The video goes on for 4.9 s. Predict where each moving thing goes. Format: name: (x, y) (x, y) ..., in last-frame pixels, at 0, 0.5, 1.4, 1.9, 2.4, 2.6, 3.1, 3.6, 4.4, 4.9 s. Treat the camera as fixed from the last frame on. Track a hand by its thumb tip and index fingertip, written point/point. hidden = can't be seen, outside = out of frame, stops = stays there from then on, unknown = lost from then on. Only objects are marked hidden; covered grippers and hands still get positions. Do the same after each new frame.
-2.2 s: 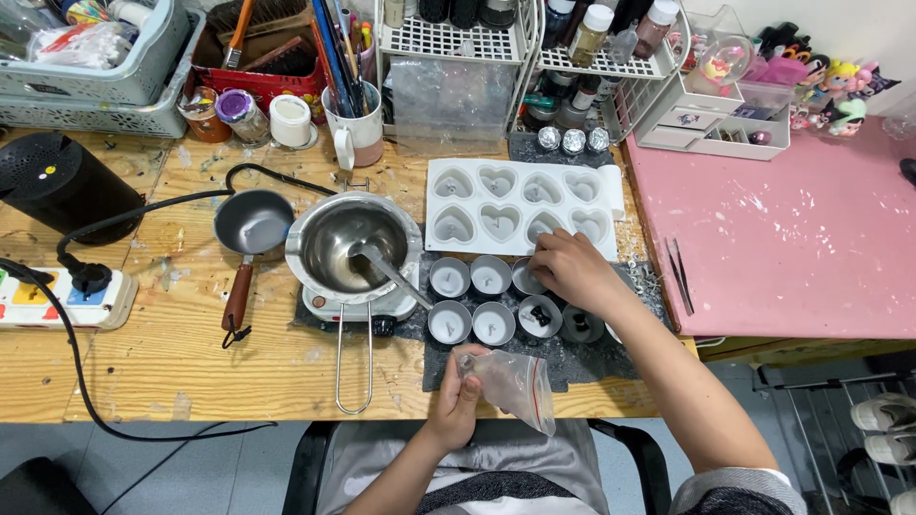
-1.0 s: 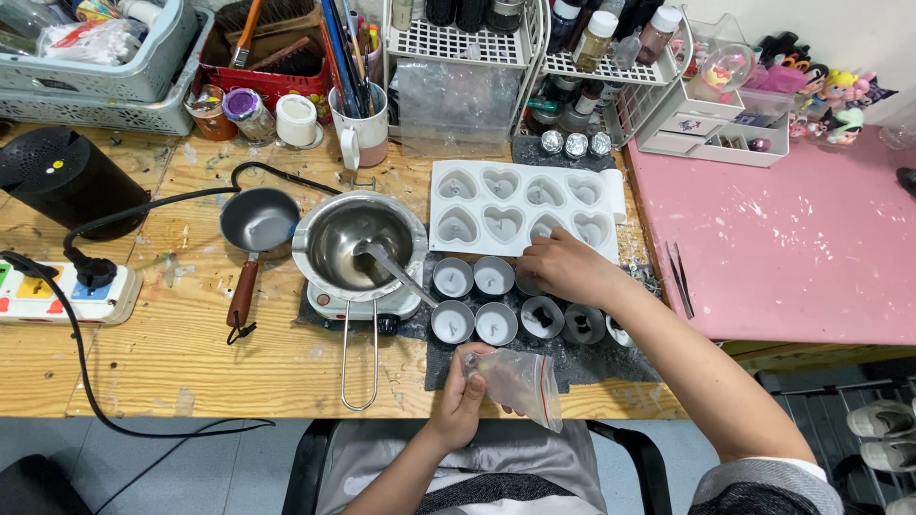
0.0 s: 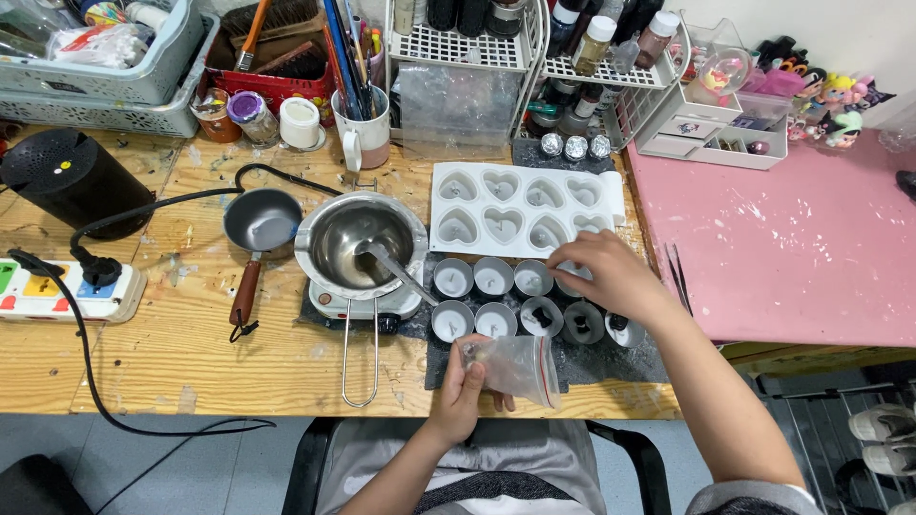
clear zip bag with red seal: (515, 368) (530, 362) (522, 393) (524, 418) (523, 417) (521, 414) (521, 356) (530, 369) (529, 373) (482, 366)
small pink stone: hidden hidden (582, 376) hidden hidden hidden hidden (499, 326) stops
left hand: (477, 367)/(490, 348) (503, 370)/(509, 354) (496, 380)/(500, 378) (491, 394)/(496, 393) (491, 393)/(495, 392) (489, 392)/(494, 391) (491, 358)/(502, 347) (482, 355)/(508, 337) (504, 367)/(508, 347) (446, 359)/(456, 335)
right hand: (555, 281)/(552, 272) (567, 378)/(544, 354) (583, 388)/(581, 371) (509, 329)/(510, 321) (507, 328)/(509, 325) (506, 328)/(508, 325) (573, 368)/(570, 353) (540, 386)/(529, 369) (528, 386)/(524, 370) (625, 353)/(617, 351)

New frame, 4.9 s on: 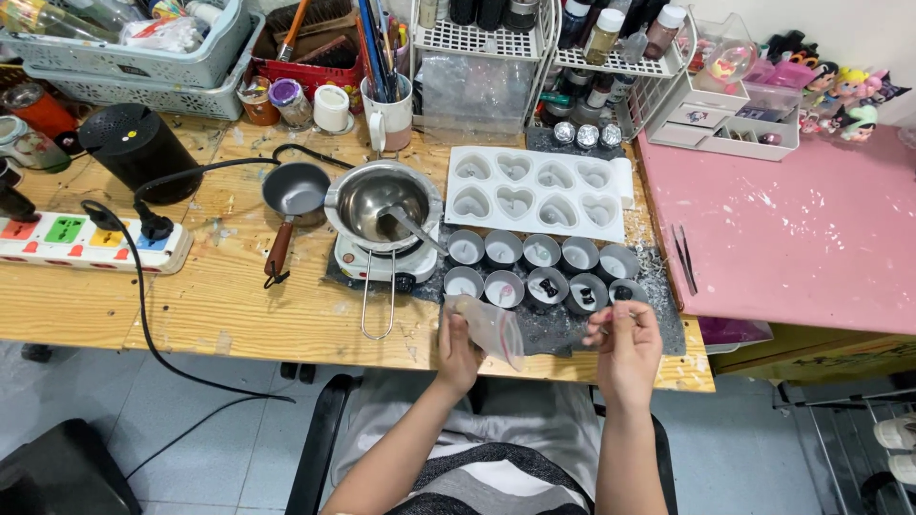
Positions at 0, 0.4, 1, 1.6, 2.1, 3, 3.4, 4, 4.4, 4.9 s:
clear zip bag with red seal: (490, 328) (474, 317) (469, 312) (468, 310) (486, 307) (540, 336) (517, 328) (505, 317) stops
left hand: (456, 319)/(466, 299) (446, 312)/(459, 297) (440, 309)/(465, 299) (439, 308)/(465, 301) (449, 307)/(462, 297) (521, 340)/(518, 321) (488, 329)/(494, 307) (479, 323)/(485, 306) stops
right hand: (621, 309)/(615, 308) (555, 300)/(553, 293) (512, 295)/(505, 285) (502, 288)/(499, 279) (519, 277)/(530, 265) (541, 352)/(531, 339) (656, 280)/(662, 266) (625, 272)/(626, 264) stops

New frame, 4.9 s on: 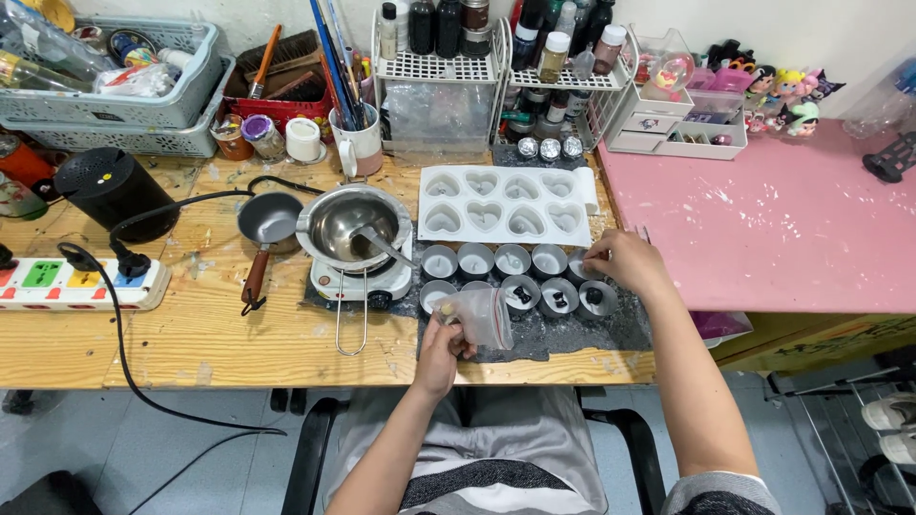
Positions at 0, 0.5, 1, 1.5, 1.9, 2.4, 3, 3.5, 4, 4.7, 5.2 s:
clear zip bag with red seal: (479, 318) (498, 311) (514, 323) (516, 335) (517, 336) (477, 389) (487, 387) (485, 385) (502, 334) (524, 326) (533, 326)
small yellow stone: hidden hidden hidden hidden hidden (506, 288) hidden hidden (445, 301) stops
left hand: (455, 327)/(459, 310) (482, 325)/(484, 311) (477, 318)/(498, 325) (494, 331)/(502, 334) (487, 328)/(495, 329) (463, 339)/(481, 339) (472, 336)/(483, 333) (472, 334)/(484, 333) (462, 317)/(476, 310) (476, 322)/(495, 317) (492, 331)/(497, 323)
right hand: (586, 267)/(589, 261) (533, 318)/(524, 304) (527, 336)/(513, 322) (521, 343)/(506, 326) (518, 350)/(512, 332) (514, 298)/(511, 279) (451, 301)/(444, 294) (450, 301)/(450, 298) (492, 289)/(488, 282) (554, 332)/(554, 325) (564, 332)/(560, 329)

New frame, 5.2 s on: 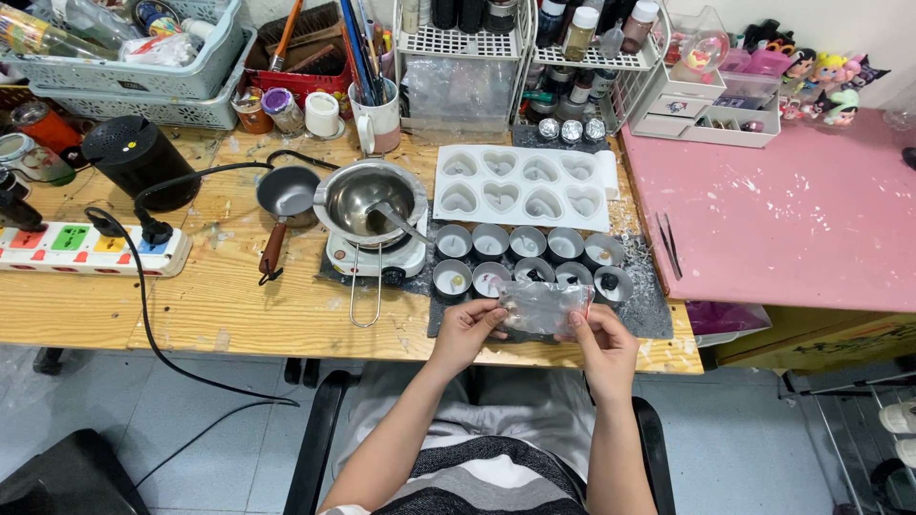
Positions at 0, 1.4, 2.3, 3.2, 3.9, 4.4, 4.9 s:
clear zip bag with red seal: (544, 310) (527, 323) (528, 317) (528, 309) stops
left hand: (502, 313)/(508, 306) (505, 317)/(510, 313) (497, 312)/(504, 309) (500, 314)/(506, 305) (500, 312)/(500, 292) (501, 308)/(501, 284) (499, 315)/(499, 306)
right hand: (576, 318)/(571, 315) (538, 334)/(522, 315) (529, 322)/(525, 305) (522, 314)/(524, 295) (524, 316)/(517, 299) (510, 314)/(509, 297) (514, 314)/(515, 294)

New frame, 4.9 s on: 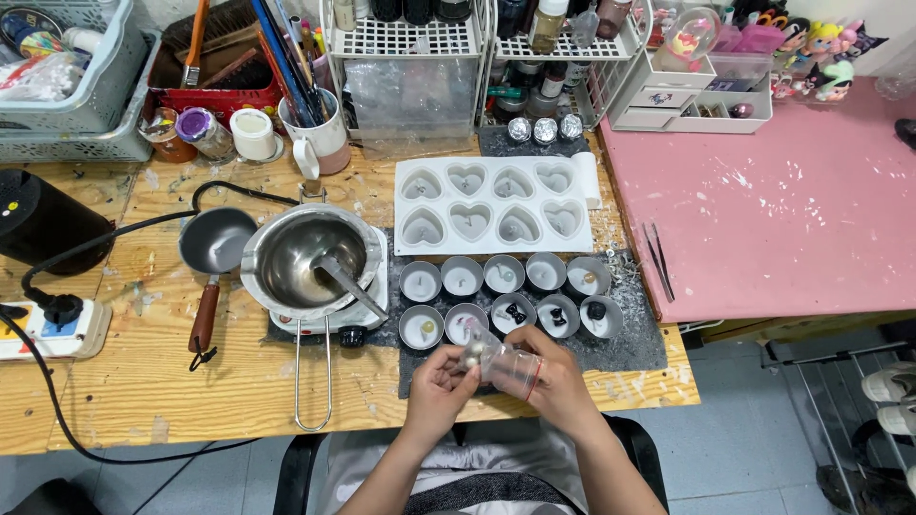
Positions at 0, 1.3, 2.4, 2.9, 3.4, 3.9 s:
clear zip bag with red seal: (504, 365) (506, 358) (503, 363) (459, 378) stops
small black bead: hidden hidden hidden (568, 336) (537, 328) (509, 321)
left hand: (478, 369)/(477, 356) (475, 365)/(480, 364) (481, 366)/(480, 364) (432, 359)/(446, 340) stops
right hand: (494, 381)/(494, 359) (497, 378)/(495, 366) (490, 377)/(488, 357) (574, 343)/(576, 330) (516, 328)/(511, 315) (531, 338)/(517, 327)

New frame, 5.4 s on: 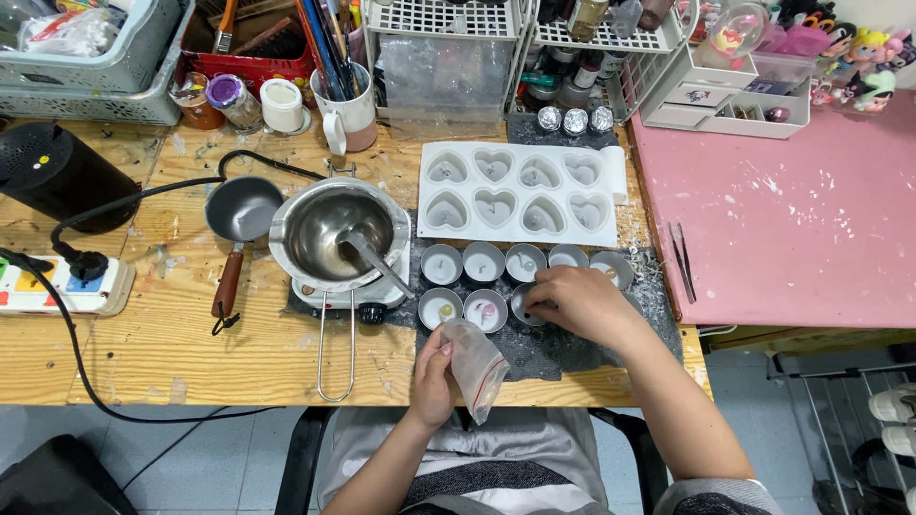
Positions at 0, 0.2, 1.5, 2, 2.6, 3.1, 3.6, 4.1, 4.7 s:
clear zip bag with red seal: (475, 366) (475, 366) (553, 367) (666, 258) (654, 209) (670, 208) (676, 210) (676, 210) hidden
left hand: (449, 345)/(464, 325) (447, 345)/(463, 325) (557, 350)/(556, 342) (565, 297)/(561, 258) (532, 264)/(512, 239) (534, 264)/(512, 233) (536, 264)/(510, 232) stops
right hand: (534, 316)/(526, 306) (542, 314)/(538, 307) (569, 354)/(573, 351) (724, 245)/(716, 251) (672, 218)/(698, 202) (639, 214)/(642, 212) (623, 216)/(629, 208) (624, 220)/(622, 204) (636, 197)/(638, 192)

